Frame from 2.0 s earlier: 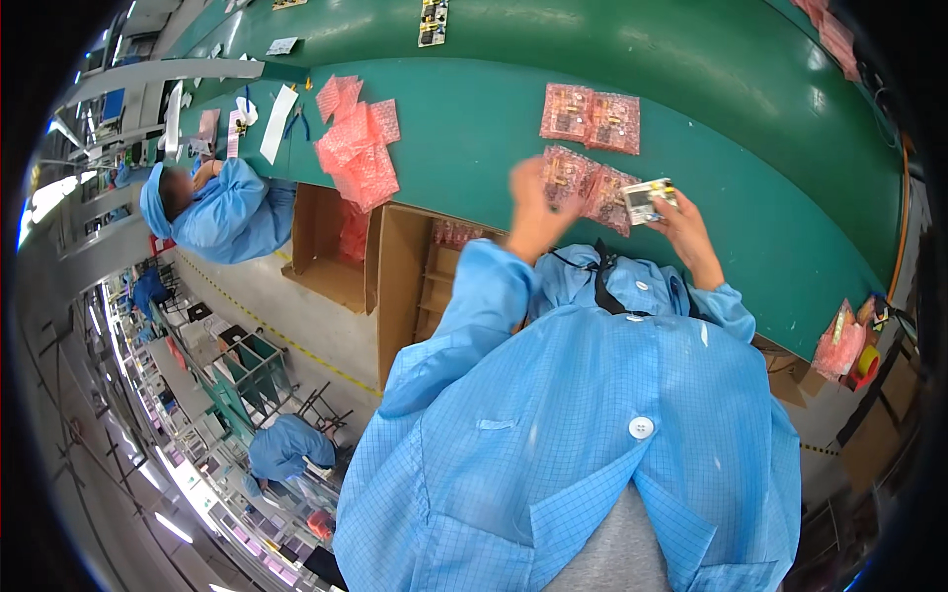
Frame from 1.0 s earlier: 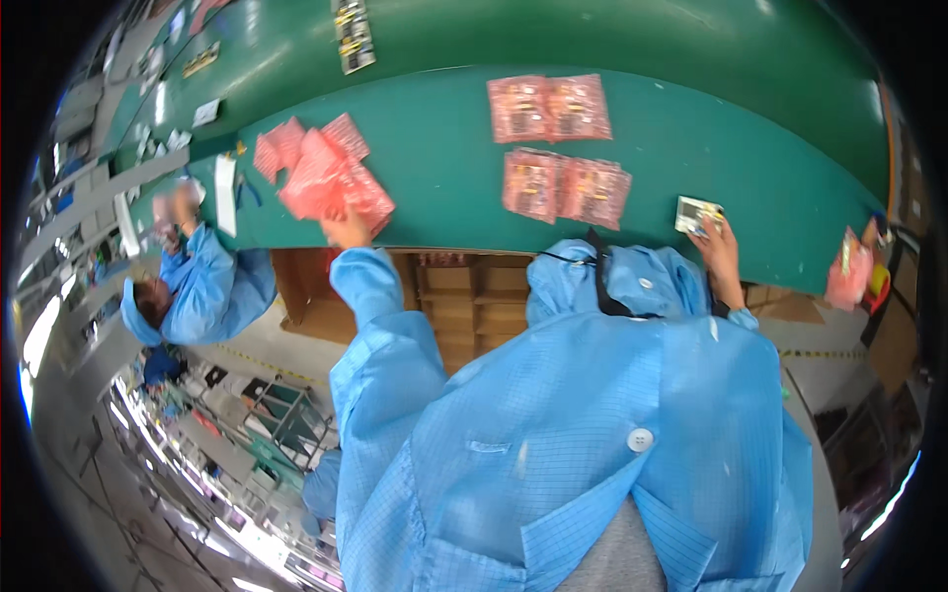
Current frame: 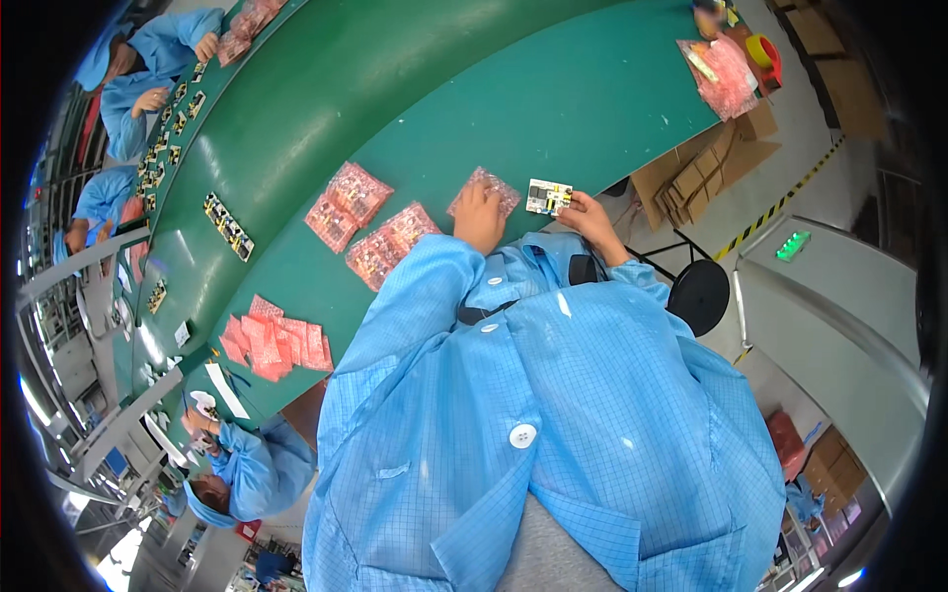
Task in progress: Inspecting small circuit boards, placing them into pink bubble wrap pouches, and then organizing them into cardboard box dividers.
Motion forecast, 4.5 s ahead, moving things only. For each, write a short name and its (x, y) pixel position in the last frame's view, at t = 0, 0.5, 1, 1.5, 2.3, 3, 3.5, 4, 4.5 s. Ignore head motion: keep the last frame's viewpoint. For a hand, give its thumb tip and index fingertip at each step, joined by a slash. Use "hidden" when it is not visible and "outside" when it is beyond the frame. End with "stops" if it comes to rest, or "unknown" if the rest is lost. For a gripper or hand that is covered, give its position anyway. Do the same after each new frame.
small circuit board: (550, 197) (539, 188) (539, 183) (516, 187) (491, 199) (431, 257) hidden hidden hidden
pink bubble wrap pouch: (486, 195) (497, 203) (487, 198) (475, 196) (464, 205) (390, 290) (338, 300) hidden hidden
bunch of bubble-wrapped circuit boards: (393, 244) (393, 244) (393, 244) (393, 244) (393, 244) (393, 244) (390, 250) (399, 246) (417, 277)
left hand: (503, 214)/(504, 196) (480, 200)/(476, 182) (505, 204)/(498, 190) (493, 201)/(491, 197) (483, 195)/(480, 189) (431, 265)/(406, 252) (389, 277)/(365, 274) (392, 255)/(377, 244) (393, 324)/(369, 276)
right hand: (559, 211)/(559, 195) (551, 202)/(551, 183) (554, 194)/(558, 178) (536, 195)/(536, 177) (507, 197)/(502, 182) (449, 245)/(438, 232) (399, 255)/(399, 234) (408, 252)/(411, 222) (436, 296)/(410, 249)

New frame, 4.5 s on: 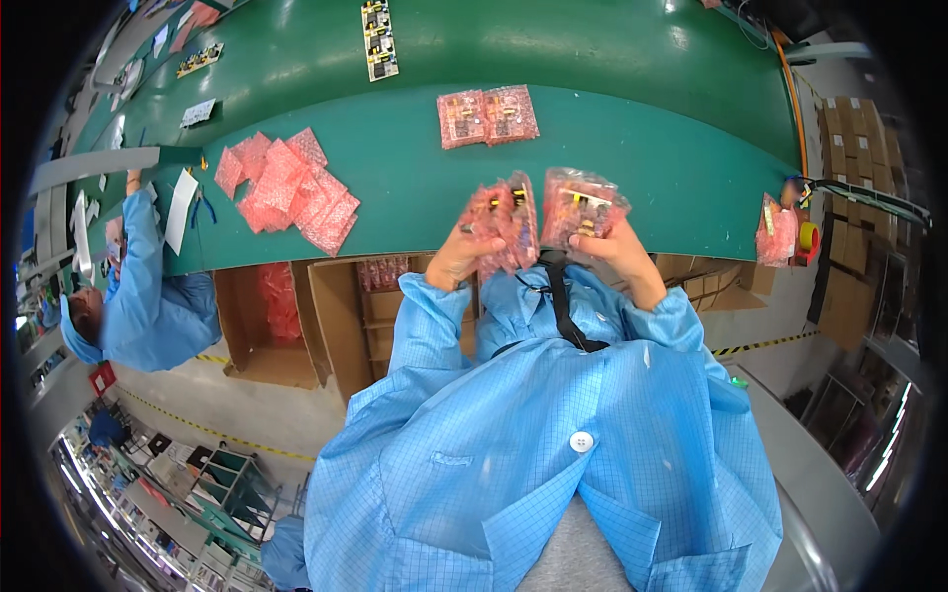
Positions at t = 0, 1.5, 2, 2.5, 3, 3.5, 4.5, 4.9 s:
bunch of bubble-wrapped circuit boards: (541, 218) (614, 438) (452, 360) (453, 259) (435, 267) (446, 261) hidden hidden
left hand: (504, 242)/(497, 187) (603, 488)/(592, 447) (446, 376)/(419, 356) (446, 269)/(429, 256) (430, 280)/(408, 263) (424, 265)/(369, 263) (448, 266)/(448, 261) (466, 113)/(439, 100)
right hand: (573, 243)/(567, 193) (605, 465)/(651, 424) (458, 366)/(464, 339) (457, 258)/(473, 253) (431, 275)/(431, 265) (448, 199)/(437, 177) (465, 216)/(452, 204) (611, 45)/(611, 40)

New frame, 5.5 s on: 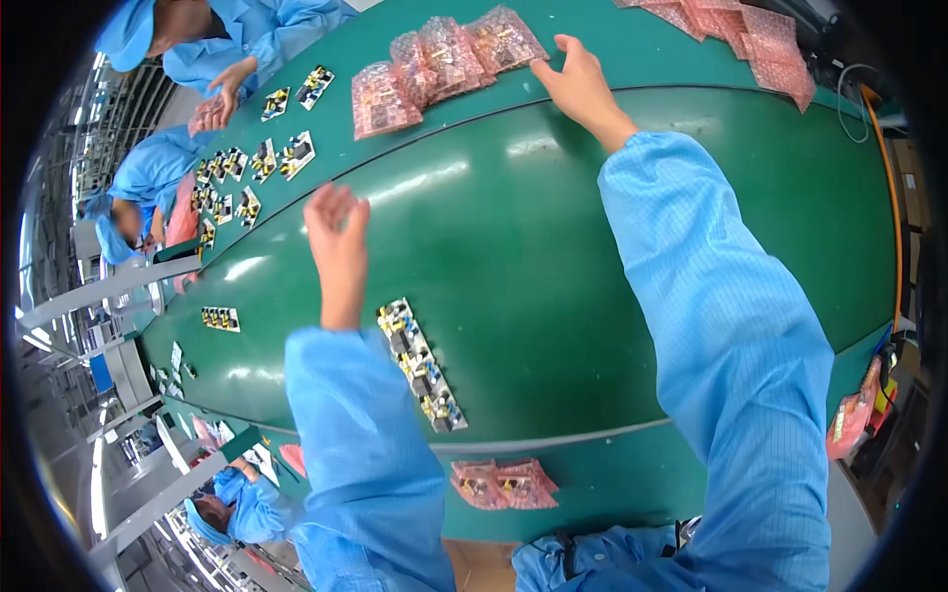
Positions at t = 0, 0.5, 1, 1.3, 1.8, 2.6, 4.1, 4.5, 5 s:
bunch of bubble-wrapped circuit boards: (430, 68) (424, 67) (416, 75) (405, 75) (422, 92) (618, 343) (609, 484) (606, 497) (600, 487)
single bubble-wrapped circuit board: (505, 38) (488, 49) (469, 32) (469, 32) (494, 60) (693, 363) (661, 489) (651, 512) (653, 487)
left hand: (359, 201)/(332, 185) (401, 100)/(355, 108) (391, 97)/(387, 93) (333, 100)/(341, 82) (374, 96)/(399, 82) (587, 352)/(556, 332) (588, 506)/(581, 478) (587, 515)/(587, 492) (587, 512)/(581, 491)
right hand: (533, 60)/(562, 38) (476, 54)/(514, 39) (444, 52)/(463, 61) (441, 56)/(464, 64) (461, 87)/(464, 71) (660, 373)/(668, 342) (644, 497)/(640, 477) (634, 521)/(629, 494) (634, 499)/(657, 463)

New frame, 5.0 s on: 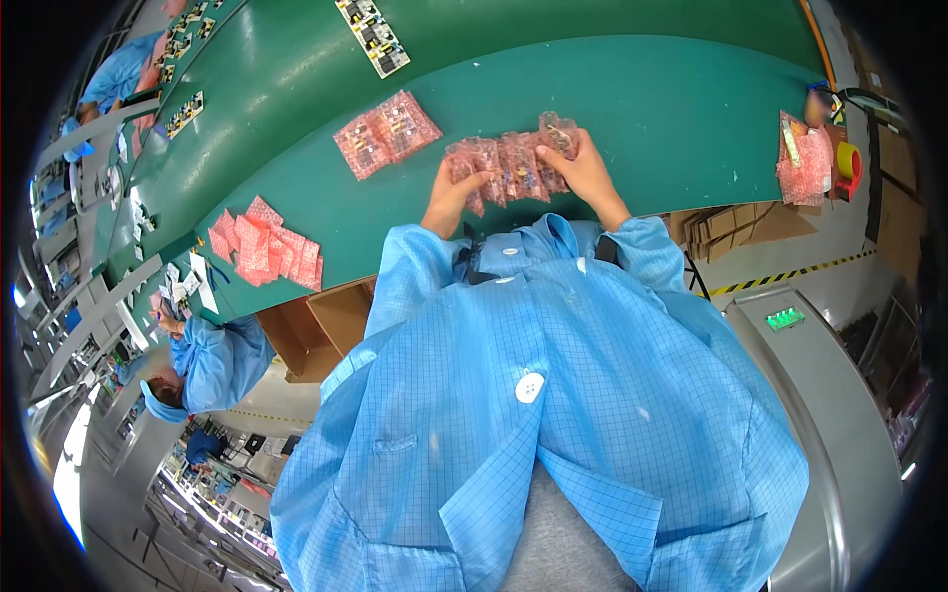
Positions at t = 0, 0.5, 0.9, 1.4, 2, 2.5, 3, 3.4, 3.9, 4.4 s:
left hand: (486, 173)/(476, 155) (506, 197)/(479, 154) (500, 189)/(475, 154) (461, 185)/(454, 164) (505, 184)/(492, 164) (484, 157)/(494, 149) (492, 171)/(492, 157) (491, 157)/(474, 157) (493, 182)/(478, 162) (493, 163)/(481, 152)
right hand: (538, 153)/(561, 131) (523, 157)/(523, 125) (510, 187)/(505, 134) (487, 180)/(496, 152) (538, 184)/(526, 167) (564, 167)/(570, 149) (531, 171)/(538, 154) (539, 164)/(547, 148) (530, 178)/(544, 151) (554, 152)/(560, 127)

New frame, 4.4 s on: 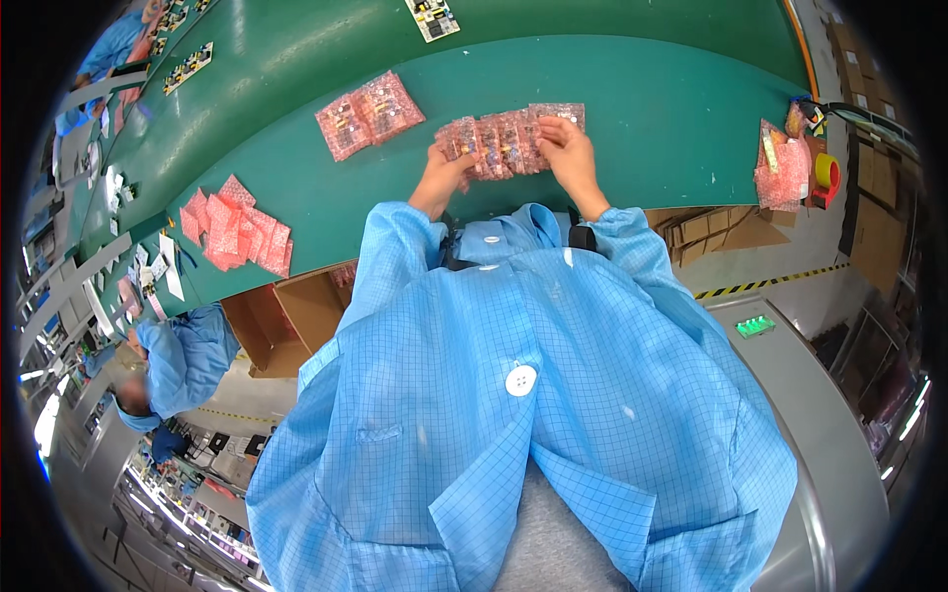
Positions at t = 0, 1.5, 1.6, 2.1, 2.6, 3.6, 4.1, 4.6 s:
bunch of bubble-wrapped circuit boards: (490, 145) (495, 284) (501, 300) (530, 386) (511, 403) (524, 390) (564, 371) (554, 367)
single bubble-wrapped circuit board: (560, 126) (572, 253) (576, 272) (584, 375) (581, 353) (599, 372) (644, 364) (627, 136)
left hand: (475, 152)/(463, 141) (456, 323)/(460, 248) (458, 342)/(469, 265) (494, 418)/(500, 356) (493, 457)/(472, 411) (493, 429)/(489, 356) (507, 404)/(546, 329) unknown
right hand: (536, 145)/(543, 122) (558, 288)/(544, 232) (560, 312)/(544, 254) (550, 412)/(565, 347) (547, 391)/(533, 325) (568, 418)/(550, 331) (638, 408)/(592, 341) (619, 127)/(602, 116)

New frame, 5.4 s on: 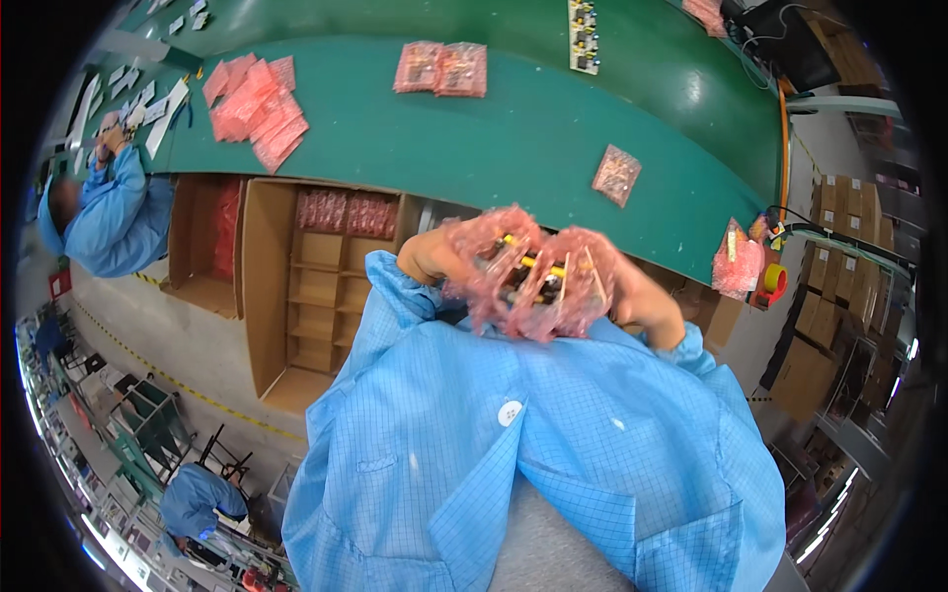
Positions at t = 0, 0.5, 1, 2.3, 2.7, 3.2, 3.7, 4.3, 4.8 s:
bunch of bubble-wrapped circuit boards: (529, 277) (350, 303) (356, 257) (366, 249) stops
single bubble-wrapped circuit board: (616, 175) (616, 175) (616, 175) (616, 175) (616, 175) (616, 175) (616, 175) (617, 171) (561, 117)
left hand: (477, 294)/(535, 237) (347, 295)/(362, 274) (355, 258)/(349, 252) (378, 262)/(372, 242) (386, 283)/(370, 261) (402, 287)/(386, 266) (395, 301)/(381, 269) (351, 229)/(357, 230) (426, 85)/(392, 74)
right hand: (619, 314)/(570, 237) (378, 301)/(384, 270) (374, 261)/(385, 267) (377, 266)/(385, 242) (383, 263)/(390, 236) (383, 265)/(391, 241) (402, 340)/(395, 325) (598, 184)/(635, 188) (548, 123)/(587, 113)

